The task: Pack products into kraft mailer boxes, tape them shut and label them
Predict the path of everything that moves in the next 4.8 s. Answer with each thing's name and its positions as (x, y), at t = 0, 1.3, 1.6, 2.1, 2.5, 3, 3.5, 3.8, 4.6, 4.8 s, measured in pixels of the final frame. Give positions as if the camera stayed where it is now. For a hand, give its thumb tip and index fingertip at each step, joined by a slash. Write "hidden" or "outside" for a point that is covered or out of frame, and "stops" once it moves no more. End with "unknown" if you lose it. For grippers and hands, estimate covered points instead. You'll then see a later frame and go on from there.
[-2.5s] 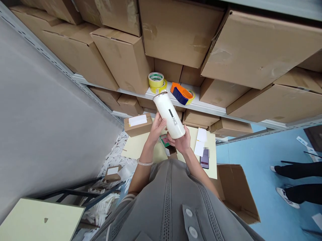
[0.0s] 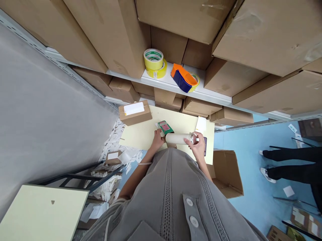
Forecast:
white tumbler bottle: (180, 139) (166, 132) (168, 134) hidden hidden hidden hidden hidden hidden hidden
green and white product box: (166, 130) (165, 135) (168, 137) (169, 136) stops
left hand: (165, 139)/(163, 130) (163, 128)/(163, 124) (163, 128)/(161, 126) (166, 132)/(163, 129) (159, 140)/(165, 134) (164, 131)/(163, 129) (164, 130)/(166, 129) stops
right hand: (186, 139)/(192, 134) (171, 135)/(167, 129) (174, 130)/(172, 125) (171, 134)/(172, 131) (174, 136)/(170, 134) (172, 132)/(173, 128) (173, 130)/(171, 131) stops

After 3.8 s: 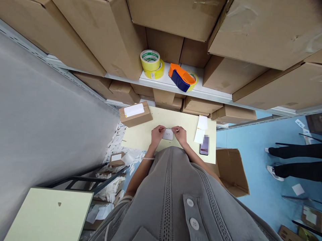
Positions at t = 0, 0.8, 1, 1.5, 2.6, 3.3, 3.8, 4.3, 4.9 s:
green and white product box: (168, 134) (168, 134) (168, 134) (169, 134) (169, 139) (173, 130) (171, 129) (168, 128) (167, 129)
left hand: (165, 130)/(166, 129) (165, 129)/(165, 128) (165, 129)/(166, 127) (166, 129)/(167, 130) (169, 131)/(172, 135) (173, 136)/(170, 125) (172, 134)/(167, 123) (170, 130)/(162, 121) (164, 126)/(162, 121)
right hand: (173, 129)/(172, 129) (173, 129)/(173, 129) (172, 129)/(173, 128) (172, 129)/(172, 130) (168, 135)/(170, 137) (170, 136)/(173, 127) (172, 134)/(174, 123) (172, 132)/(170, 124) (170, 133)/(169, 124)

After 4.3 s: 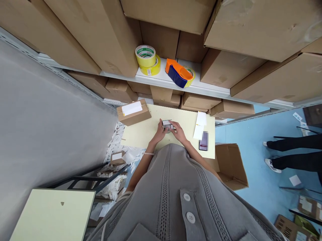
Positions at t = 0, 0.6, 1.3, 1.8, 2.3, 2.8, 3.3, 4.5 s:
left hand: (169, 127)/(161, 118) (163, 123)/(160, 118) (162, 123)/(161, 120) (169, 127)/(160, 118) (164, 124)/(162, 120) (164, 120)/(164, 121) (163, 120)/(163, 120) (107, 146)/(96, 143)
right hand: (170, 129)/(169, 121) (169, 130)/(167, 121) (169, 128)/(171, 118) (169, 128)/(167, 121) (169, 128)/(169, 120) (169, 120)/(168, 120) (170, 120)/(168, 121) (204, 122)/(201, 117)

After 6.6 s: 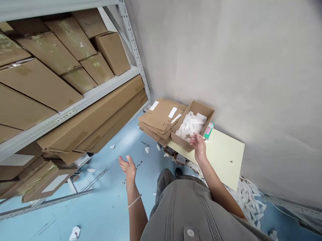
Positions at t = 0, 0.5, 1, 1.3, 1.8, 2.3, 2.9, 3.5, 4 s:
kraft mailer box: (162, 114) (159, 114) (161, 111) (158, 97) (225, 118) outside hidden hidden hidden
left hand: (128, 156)/(120, 156) (148, 116)/(141, 113) (150, 112)/(149, 113) (150, 105)/(149, 109) (201, 145)/(193, 148) outside unknown
right hand: (198, 135)/(195, 135) (208, 152)/(211, 155) (201, 158)/(204, 162) (208, 178)/(210, 180) outside outside unknown

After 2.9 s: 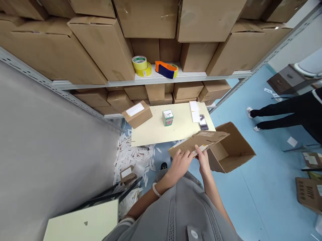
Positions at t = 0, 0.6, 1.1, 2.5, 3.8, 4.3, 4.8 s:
green and white product box: (168, 118) (167, 118) (167, 117) (155, 102) stops
kraft mailer box: (197, 143) (189, 117) (187, 114) (184, 115) (166, 120) stops
left hand: (190, 156)/(190, 157) (173, 117)/(169, 107) (170, 115)/(170, 107) (184, 108)/(179, 105) (159, 129)/(155, 123) (159, 127)/(156, 124) (158, 125)/(156, 123)
right hand: (196, 145)/(195, 144) (192, 119)/(191, 117) (190, 115)/(188, 114) (187, 113)/(185, 114) (173, 108)/(174, 110) (171, 108)/(172, 108) (170, 110)/(171, 108)

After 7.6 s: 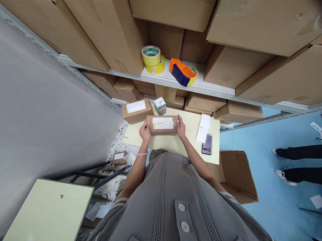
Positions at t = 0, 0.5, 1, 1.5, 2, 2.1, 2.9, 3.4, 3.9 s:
orange and blue tape dispenser: (183, 73) (183, 73) (183, 73) (183, 73) (181, 71) (181, 71) (178, 105) (173, 118) (169, 120)
left hand: (148, 123)/(146, 119) (155, 124)/(151, 116) (170, 132)/(167, 120) (170, 132)/(166, 120) (170, 132)/(167, 120) (170, 132)/(167, 120) (168, 131)/(166, 120) (165, 126)/(167, 121) (158, 119)/(159, 119)
right hand: (178, 120)/(178, 115) (178, 121)/(178, 115) (178, 120)/(178, 115) (193, 104)/(192, 99) (180, 73)/(183, 68) (179, 75)/(182, 70) (186, 99)/(186, 102) (177, 110)/(180, 117) (173, 112)/(177, 118)

